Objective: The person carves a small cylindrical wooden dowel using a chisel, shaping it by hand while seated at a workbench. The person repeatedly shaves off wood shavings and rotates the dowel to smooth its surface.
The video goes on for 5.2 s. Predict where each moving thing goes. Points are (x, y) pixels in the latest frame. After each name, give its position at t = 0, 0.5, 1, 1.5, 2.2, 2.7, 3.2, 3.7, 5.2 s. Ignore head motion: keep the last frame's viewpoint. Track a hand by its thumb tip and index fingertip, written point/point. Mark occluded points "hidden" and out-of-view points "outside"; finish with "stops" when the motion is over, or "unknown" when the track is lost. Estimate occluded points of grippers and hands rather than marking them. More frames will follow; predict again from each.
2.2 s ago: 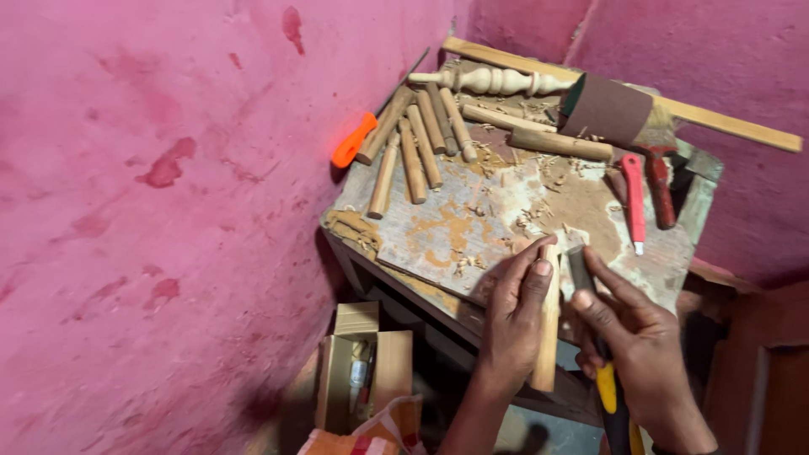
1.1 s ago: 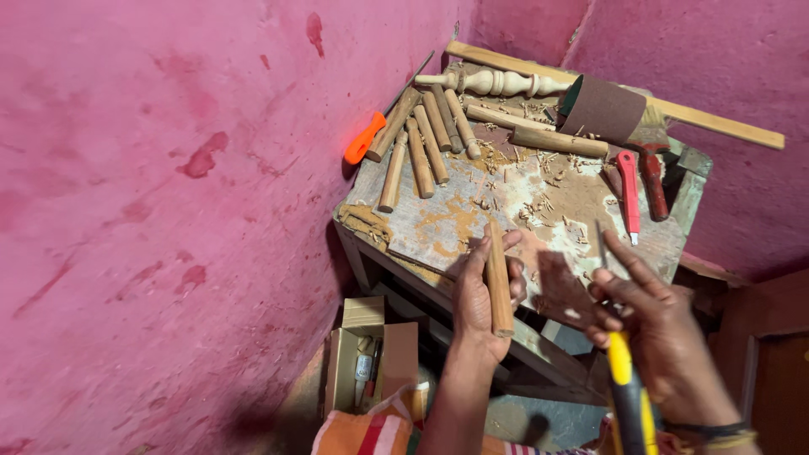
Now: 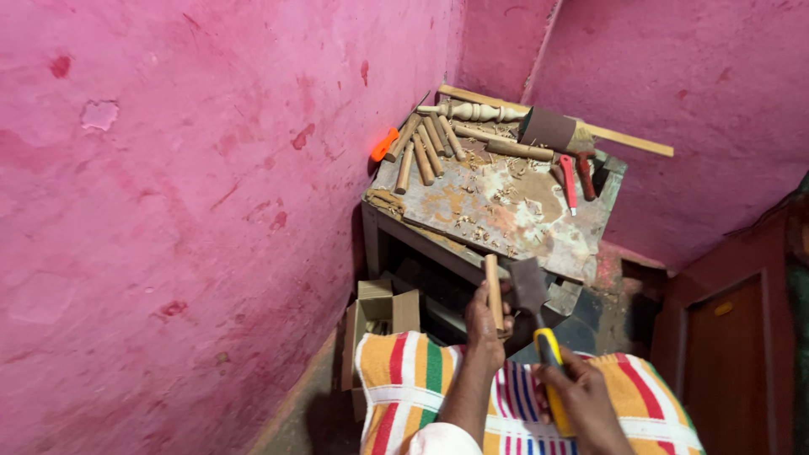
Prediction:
wide chisel with yellow and black handle: (544, 336) (526, 345) (528, 349) (526, 332) (516, 303) (521, 320) (515, 300) (518, 315) (533, 327)
left hand: (485, 280)/(507, 284) (481, 281)/(496, 280) (483, 279)/(501, 277) (485, 279)/(494, 273) (483, 280)/(485, 280) (483, 279)/(485, 277) (483, 278)/(483, 277) (479, 275)/(476, 277) (486, 280)/(500, 274)
right hand: (540, 365)/(534, 359) (529, 367)/(534, 339) (537, 378)/(541, 354) (537, 365)/(543, 344) (528, 338)/(531, 314) (527, 336)/(531, 315) (528, 337)/(531, 312) (523, 327)/(524, 302) (544, 351)/(547, 330)

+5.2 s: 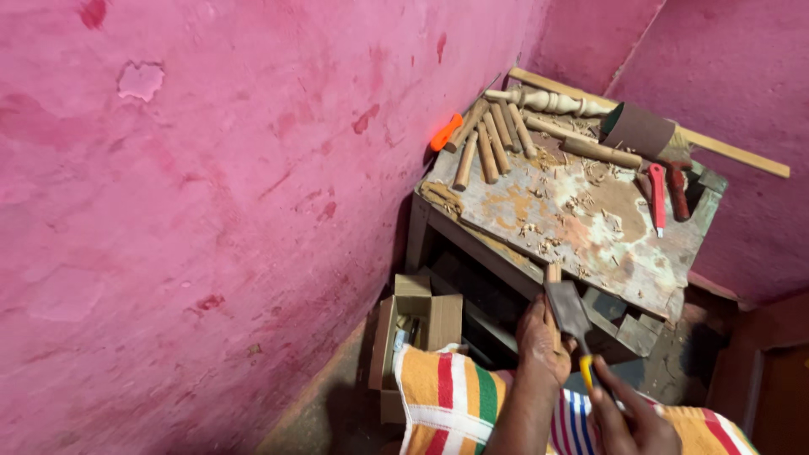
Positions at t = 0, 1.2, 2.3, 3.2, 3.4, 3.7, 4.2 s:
short wooden dowel: (555, 303) (542, 300) (534, 301) (542, 303) stops
wide chisel with yellow and black handle: (587, 359) (583, 398) (580, 399) (575, 338) (582, 395) (585, 416) (585, 408)
left hand: (533, 294)/(550, 290) (529, 290)/(538, 291) (527, 296)/(542, 303) (529, 299)/(539, 296) (528, 291)/(535, 292) (523, 293)/(532, 291) (529, 296)/(535, 301)
right hand: (598, 389)/(603, 364) (596, 427)/(601, 407) (597, 423)/(597, 396) (588, 387)/(590, 360) (599, 408)/(602, 382) (599, 420)/(603, 393) (605, 439)/(605, 423)

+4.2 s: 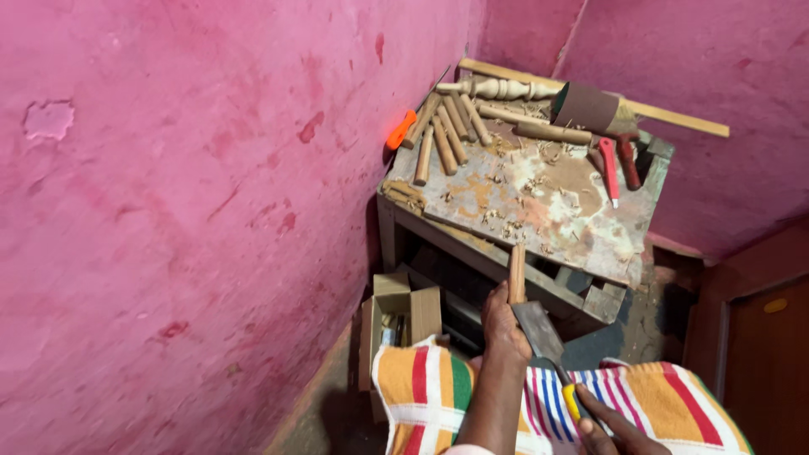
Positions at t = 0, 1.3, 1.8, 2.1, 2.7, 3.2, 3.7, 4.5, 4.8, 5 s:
short wooden dowel: (517, 286) (518, 277) (518, 283) (519, 292) (513, 295) (518, 290) (542, 296) (531, 303) (522, 293) (527, 298)
wide chisel with yellow and black handle: (570, 388) (560, 345) (560, 349) (570, 394) (580, 401) (622, 382) (620, 383) (580, 381) stops
left hand: (505, 287)/(512, 291) (511, 278)/(523, 278) (507, 294)/(521, 287) (505, 289)/(516, 294) (501, 281)/(512, 286) (514, 279)/(516, 268) (557, 311)/(540, 285) (526, 306)/(529, 291) (514, 298)/(524, 292) (519, 295)/(527, 292)
right hand: (591, 415)/(590, 399) (573, 364)/(576, 336) (585, 403)/(584, 379) (594, 432)/(593, 414) (602, 421)/(603, 397) (636, 417)/(635, 390) (632, 415)/(631, 391) (593, 408)/(594, 390) stops

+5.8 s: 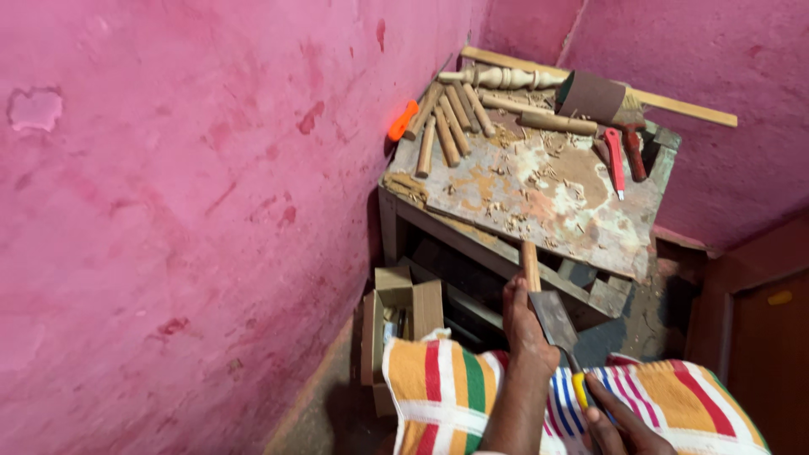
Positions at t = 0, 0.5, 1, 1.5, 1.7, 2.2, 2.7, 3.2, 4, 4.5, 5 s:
wide chisel with yellow and black handle: (578, 375) (570, 365) (560, 320) (571, 353) (559, 341) (565, 358) (559, 305) (561, 318) (565, 363) (562, 320) (561, 359)
right hand: (591, 397)/(593, 374) (581, 392)/(583, 367) (579, 378)/(581, 351) (581, 367)/(585, 345) (577, 385)/(580, 359) (571, 367)/(572, 338) (573, 354)/(578, 327) (567, 345)/(571, 316) (579, 375)/(580, 353) (574, 366)/(573, 343) (573, 367)/(572, 344)

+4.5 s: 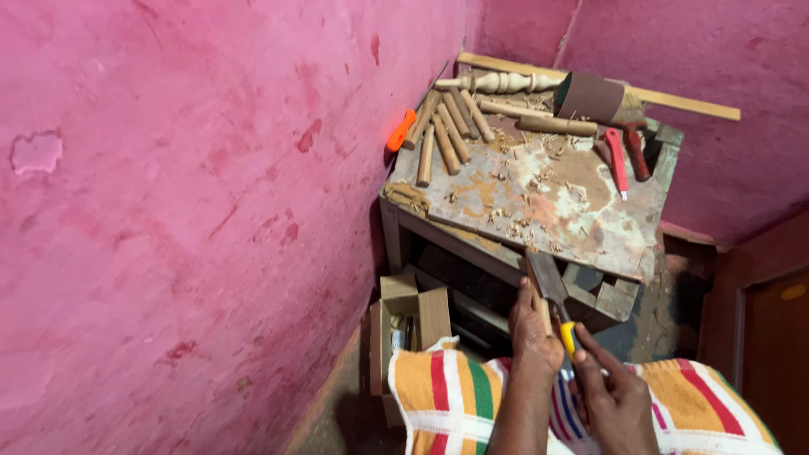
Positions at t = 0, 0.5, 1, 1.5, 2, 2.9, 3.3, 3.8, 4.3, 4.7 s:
short wooden dowel: (540, 296) (531, 291) (529, 293) (534, 301) (534, 299) (545, 294) (547, 307) (551, 303) (544, 309) (556, 298)
wide chisel with yellow and black handle: (568, 327) (569, 367) (554, 312) (566, 353) (560, 345) (577, 351) (582, 381) (576, 339) (582, 398) (583, 339)
left hand: (521, 286)/(540, 283) (516, 278)/(533, 279) (517, 294)/(533, 293) (516, 291)/(534, 289) (515, 289)/(538, 294) (526, 287)/(540, 287) (537, 290)/(548, 291) (532, 294)/(545, 295) stops
right hand: (582, 374)/(581, 351) (581, 376)/(579, 352) (569, 359)/(569, 333) (576, 368)/(577, 346) (566, 364)/(569, 336) (596, 393)/(593, 369) (599, 394)/(600, 370) (590, 378)/(592, 348) (597, 400)/(598, 379) (599, 386)/(601, 359)

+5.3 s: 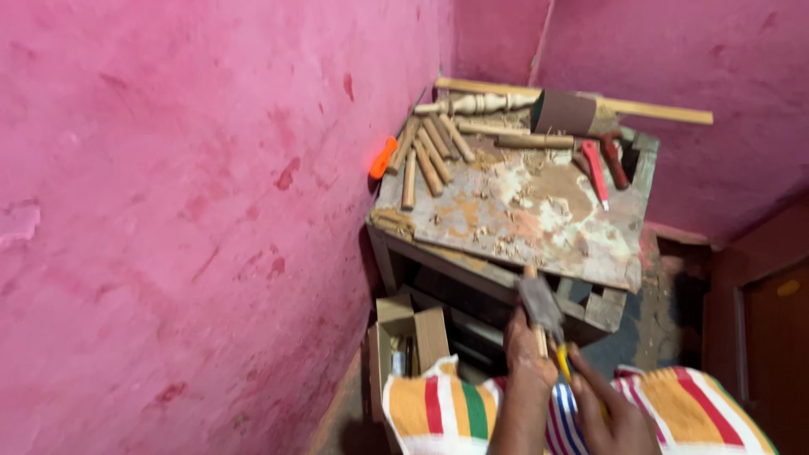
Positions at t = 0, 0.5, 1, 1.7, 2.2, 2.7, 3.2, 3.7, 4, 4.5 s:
short wooden dowel: (536, 311) (531, 307) (691, 411) outside outside (643, 425) (587, 378) (527, 349) (464, 335) (464, 343)
wide chisel with yellow and black handle: (561, 349) (591, 344) outside outside outside outside outside (580, 408) (526, 379) (524, 395)
left hand: (515, 299)/(532, 296) (529, 284)/(550, 296) outside/(784, 419) outside outside outside/(718, 409) (606, 392)/(646, 394) (552, 361)/(558, 364) (473, 336)/(479, 323) (479, 332)/(486, 335)
right hand: (570, 373)/(572, 350) (617, 389)/(584, 372) outside outside outside (610, 440)/(610, 394) (607, 454)/(614, 406) (581, 425)/(578, 391) (665, 424)/(656, 395) (632, 422)/(624, 392)

